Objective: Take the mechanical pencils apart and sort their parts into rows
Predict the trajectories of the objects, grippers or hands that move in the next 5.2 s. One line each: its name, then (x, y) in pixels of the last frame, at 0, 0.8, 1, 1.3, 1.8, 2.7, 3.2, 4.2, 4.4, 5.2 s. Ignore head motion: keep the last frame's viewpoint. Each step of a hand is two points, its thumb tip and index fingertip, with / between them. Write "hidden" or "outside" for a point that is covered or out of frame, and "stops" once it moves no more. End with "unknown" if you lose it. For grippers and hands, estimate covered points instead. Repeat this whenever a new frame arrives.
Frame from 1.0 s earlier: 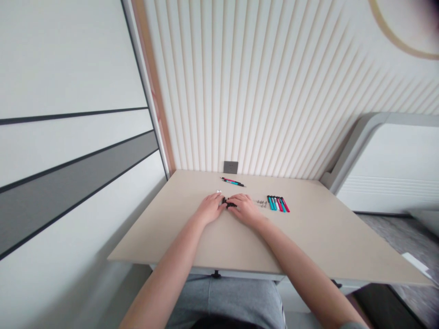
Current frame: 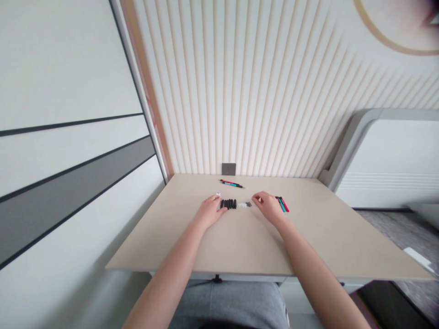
teal mechanical pencil barrel: (232, 185) (232, 185) (232, 185) (232, 185) (231, 184) (230, 199) (235, 202) (231, 199) stops
black pencil grip section: (240, 187) (240, 187) (240, 187) (240, 187) (239, 187) (241, 200) (246, 200) (243, 198) stops
left hand: (226, 209)/(224, 202) (226, 210)/(224, 205) (227, 208)/(226, 197) (227, 211)/(224, 196) (222, 210)/(221, 200) (225, 200)/(226, 199) (229, 203)/(230, 204) (227, 199)/(229, 199) stops
right hand: (254, 199)/(253, 201) (250, 201)/(252, 205) (251, 199)/(253, 204) (250, 190)/(249, 193) (245, 190)/(246, 190) (249, 200)/(247, 203) (252, 198)/(251, 206) (249, 200)/(246, 202) (249, 201)/(245, 198) (251, 199)/(247, 197)

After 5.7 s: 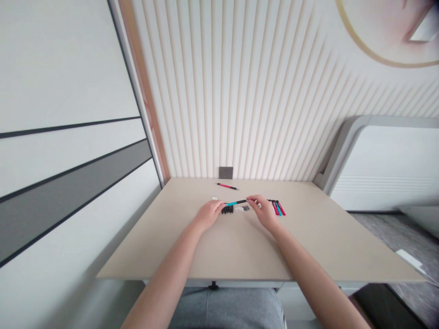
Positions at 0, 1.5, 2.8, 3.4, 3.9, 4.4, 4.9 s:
black pencil grip section: (241, 201) (237, 203) (244, 208) (244, 208) (243, 208) (242, 208) (246, 210)
left hand: (225, 205)/(226, 209) (220, 202)/(225, 200) (225, 206)/(226, 206) (225, 206)/(227, 205) (226, 206)/(228, 205) (225, 205)/(226, 207) (221, 201)/(222, 203)
right hand: (250, 201)/(247, 200) (253, 208)/(250, 206) (242, 209)/(240, 208) (240, 210)/(240, 209) (242, 209)/(239, 213) (240, 209)/(238, 207) (243, 209)/(240, 207)

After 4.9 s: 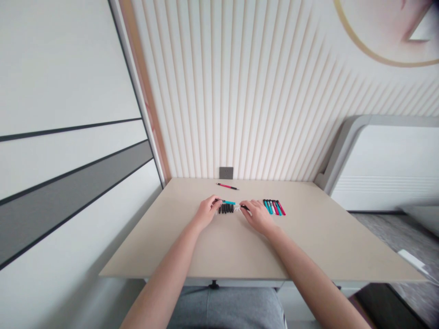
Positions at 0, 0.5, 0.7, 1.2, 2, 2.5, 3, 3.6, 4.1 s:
teal mechanical pencil barrel: (228, 203) (219, 193) (226, 199) (230, 214) (212, 191) (215, 194) stops
black pencil grip section: (246, 209) (247, 213) (244, 221) hidden hidden hidden hidden hidden (249, 219)
thin white lead tube: (239, 206) (237, 212) (232, 223) (237, 221) stops
left hand: (221, 201)/(222, 203) (213, 194)/(214, 194) (219, 199)/(219, 200) (227, 211)/(228, 211) (208, 196)/(208, 193) (212, 198)/(212, 196) stops
right hand: (243, 209)/(240, 207) (244, 214)/(241, 215) (238, 222)/(236, 224) (236, 220)/(233, 220) (240, 218)/(238, 221) (243, 220)/(240, 222) (246, 219)/(239, 220) (245, 218)/(240, 221) (244, 211)/(237, 209)

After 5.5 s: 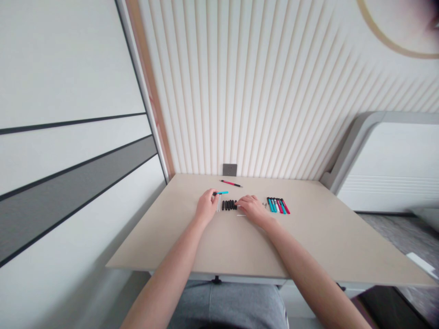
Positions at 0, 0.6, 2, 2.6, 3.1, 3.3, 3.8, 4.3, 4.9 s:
teal mechanical pencil barrel: (221, 193) (239, 196) (251, 196) (251, 197) (253, 196) (270, 190) (292, 200) (289, 204) (289, 203)
left hand: (217, 196)/(219, 194) (235, 207)/(237, 201) (232, 211)/(240, 208) (232, 211)/(239, 207) (231, 211)/(238, 207) (231, 211)/(238, 208) (233, 212)/(239, 211) (238, 217)/(238, 218) (238, 216)/(238, 218)
right hand: (240, 207)/(236, 206) (238, 206)/(234, 195) (250, 194)/(248, 193) (251, 195)/(248, 192) (254, 195)/(254, 185) (271, 186)/(274, 179) (293, 203)/(293, 201) (291, 204)/(289, 203) (283, 203)/(282, 198)

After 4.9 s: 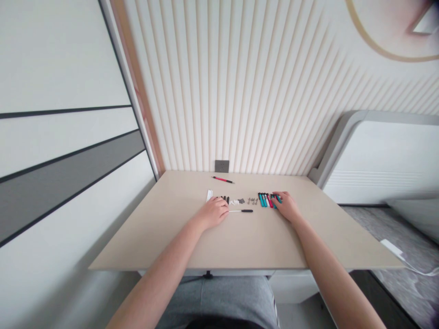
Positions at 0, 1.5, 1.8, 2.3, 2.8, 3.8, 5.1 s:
left hand: (229, 212)/(229, 214) (228, 213)/(228, 214) (228, 213)/(228, 214) (228, 213)/(228, 215) (228, 213)/(228, 215) (228, 212)/(228, 214) (221, 203)/(221, 205)
right hand: (273, 198)/(272, 193) (279, 201)/(276, 198) (280, 202)/(277, 198) (275, 202)/(276, 195) (274, 203)/(276, 194) (278, 200)/(275, 196) (251, 211)/(246, 209)

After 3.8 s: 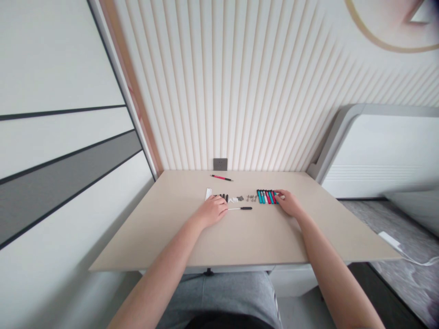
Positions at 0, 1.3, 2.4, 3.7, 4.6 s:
thin white lead tube: (234, 209) (231, 204) (202, 184) (206, 196) (207, 196)
left hand: (227, 210)/(227, 212) (220, 202)/(220, 204) (196, 189)/(197, 192) (206, 200)/(206, 200) (208, 200)/(209, 200)
right hand: (277, 197)/(274, 192) (250, 208)/(245, 206) (251, 200)/(250, 201) (246, 197)/(247, 200) (248, 192)/(246, 195)

